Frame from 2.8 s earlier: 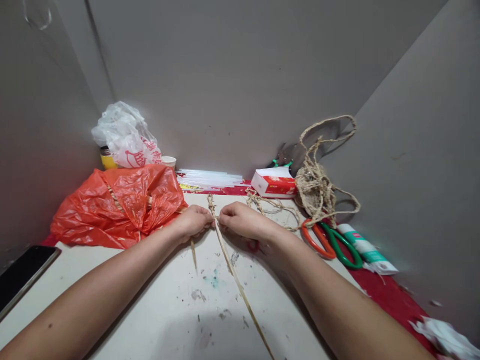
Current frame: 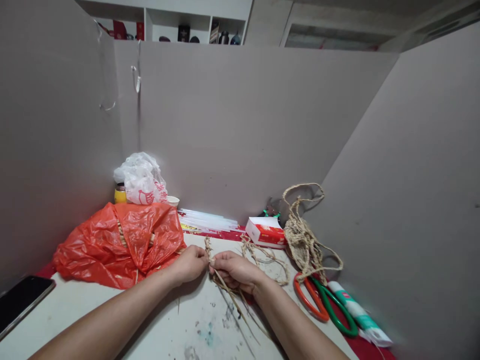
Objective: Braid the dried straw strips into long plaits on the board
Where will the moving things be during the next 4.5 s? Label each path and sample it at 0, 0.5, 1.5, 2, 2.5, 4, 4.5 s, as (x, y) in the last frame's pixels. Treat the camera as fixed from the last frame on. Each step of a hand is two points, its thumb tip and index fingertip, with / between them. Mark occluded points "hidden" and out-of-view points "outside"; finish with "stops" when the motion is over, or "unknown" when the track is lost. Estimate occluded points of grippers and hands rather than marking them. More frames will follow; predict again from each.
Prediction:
left hand: (208, 261)/(209, 270) (213, 264)/(207, 268) (212, 263)/(204, 265) (211, 263)/(202, 261) (211, 265)/(203, 264) (214, 263)/(202, 261) (214, 264)/(205, 266)
right hand: (211, 265)/(213, 271) (213, 270)/(215, 276) (208, 281)/(210, 292) (224, 272)/(237, 282) outside (221, 246)/(219, 249) (208, 256)/(210, 269)

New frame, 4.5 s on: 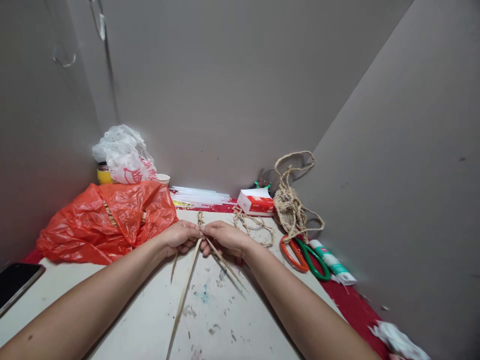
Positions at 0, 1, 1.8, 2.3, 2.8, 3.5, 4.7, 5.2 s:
left hand: (206, 235)/(198, 238) (206, 241)/(210, 242) (206, 234)/(205, 241) (205, 236)/(202, 242) (207, 237)/(201, 241) (206, 236)/(202, 238) (208, 235)/(211, 238) (203, 237)/(208, 242)
right hand: (200, 229)/(203, 240) (204, 236)/(211, 241) (205, 236)/(210, 241) (208, 242)/(214, 244) (212, 241)/(215, 247) (202, 256)/(206, 264) (204, 232)/(207, 246) (206, 235)/(206, 241)

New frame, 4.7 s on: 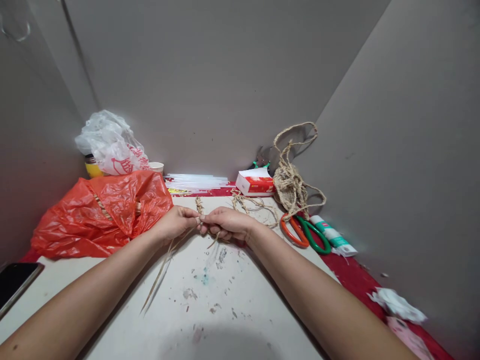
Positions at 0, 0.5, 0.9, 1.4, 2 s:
left hand: (204, 221)/(208, 224) (199, 223)/(204, 228) (209, 233)/(212, 229) (202, 221)/(202, 230) (206, 220)/(206, 226)
right hand: (199, 219)/(204, 232) (202, 222)/(202, 227) (202, 226)/(211, 225) (203, 226)/(202, 230) (204, 227)/(206, 233)

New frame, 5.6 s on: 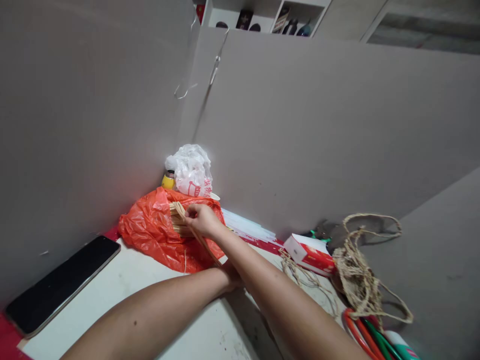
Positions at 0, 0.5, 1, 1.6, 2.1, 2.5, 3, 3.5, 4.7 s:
straw plait with loose strands: hidden hidden (256, 270) (261, 272) (263, 271) stops
single dried straw strip: (197, 235) (196, 229) (247, 201) (287, 309) (309, 314) (329, 318) (358, 325) (278, 282) (270, 276)
red plastic bag: (167, 231) (171, 221) stops
right hand: (186, 220)/(187, 221) (194, 201)/(198, 205) (244, 177)/(246, 180) (296, 320)/(300, 330) (281, 314)/(279, 318) (301, 307)/(298, 316) (331, 271)/(321, 262) (277, 281)/(279, 286) (271, 277)/(269, 280)

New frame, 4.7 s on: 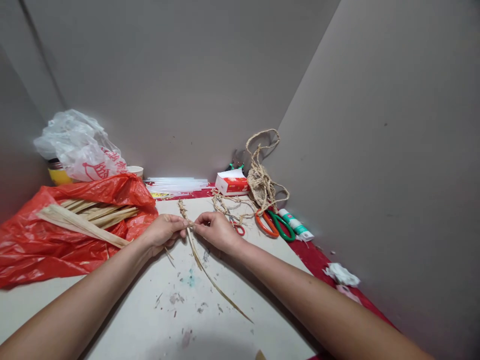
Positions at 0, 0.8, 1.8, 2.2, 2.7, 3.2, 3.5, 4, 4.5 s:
single dried straw strip: (193, 227) (191, 225) (198, 259) (160, 254) (161, 259) (158, 262) stops
left hand: (192, 222)/(188, 231) (193, 225)/(190, 230) (190, 226)/(186, 232) (188, 222)/(184, 225) (186, 221)/(182, 222) (185, 226)/(187, 230) (185, 228)/(192, 229) (192, 230)/(197, 223) (189, 227)/(187, 232)
right hand: (195, 227)/(195, 230) (195, 225)/(197, 229) (186, 235)/(186, 241) (189, 228)/(196, 240) (178, 219)/(182, 233) (183, 224)/(183, 231) (184, 224)/(185, 228) (186, 224)/(195, 225) (185, 228)/(192, 230)

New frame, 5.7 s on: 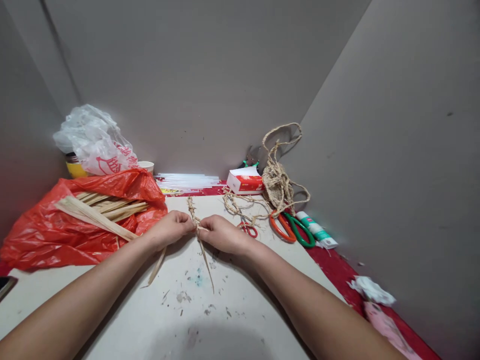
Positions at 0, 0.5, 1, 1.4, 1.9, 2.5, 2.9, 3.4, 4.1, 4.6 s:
single dried straw strip: (159, 263) (158, 263) (162, 263) (168, 261) (167, 262) (161, 267) (164, 256) (210, 268) (211, 269) (208, 277)
left hand: (199, 226)/(189, 232) (200, 228)/(190, 234) (200, 227)/(194, 233) (201, 223)/(196, 227) (200, 226)/(200, 228) (197, 230)/(200, 236) (200, 235)/(200, 235) (198, 228)/(195, 237) (198, 232)/(191, 236) (200, 230)/(190, 230)
right hand: (200, 234)/(206, 239) (205, 233)/(208, 236) (196, 250)/(198, 258) (201, 217)/(206, 231) (193, 219)/(196, 232) (196, 226)/(199, 231) (196, 229)/(201, 232) (196, 232)/(199, 238) (203, 236)/(204, 244) (197, 238)/(207, 253)

